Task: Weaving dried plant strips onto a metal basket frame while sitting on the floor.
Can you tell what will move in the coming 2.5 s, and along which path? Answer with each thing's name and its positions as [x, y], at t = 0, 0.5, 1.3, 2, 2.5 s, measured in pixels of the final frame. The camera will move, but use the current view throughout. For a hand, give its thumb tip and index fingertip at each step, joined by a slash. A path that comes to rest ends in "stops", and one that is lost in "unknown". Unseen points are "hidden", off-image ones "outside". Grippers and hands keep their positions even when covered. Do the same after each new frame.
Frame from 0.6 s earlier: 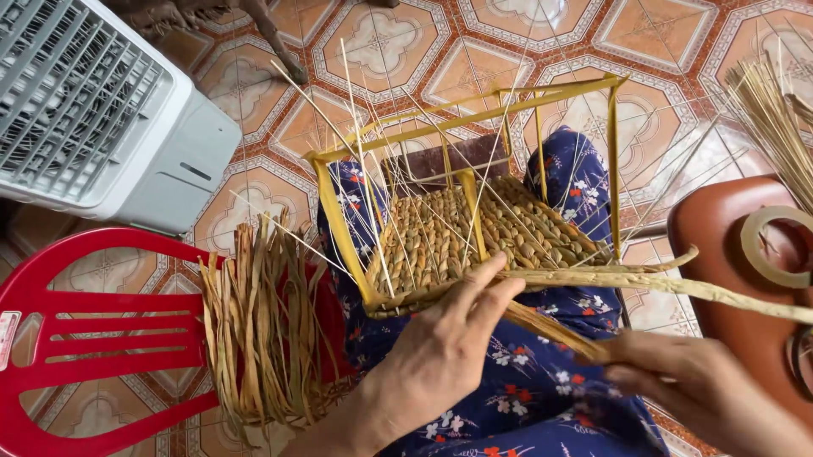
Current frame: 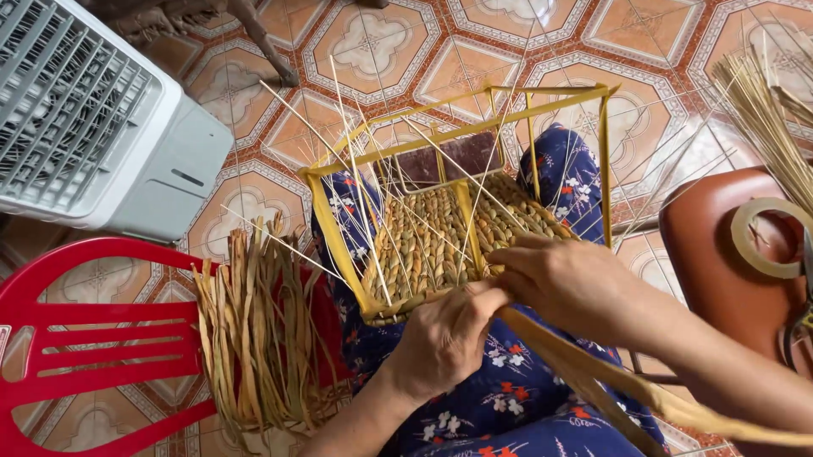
long dried plant weaving strips: [584, 366] [602, 255] [580, 312] [623, 319] [623, 317]
left hand: [491, 302]/[497, 289] [501, 292]/[498, 278] [508, 289]/[512, 277] [526, 295]/[516, 285] [526, 301]/[523, 290]
right hand: [507, 292]/[491, 264] [588, 309]/[575, 311] [598, 364]/[602, 315] [579, 330]/[583, 286] [542, 317]/[529, 289]

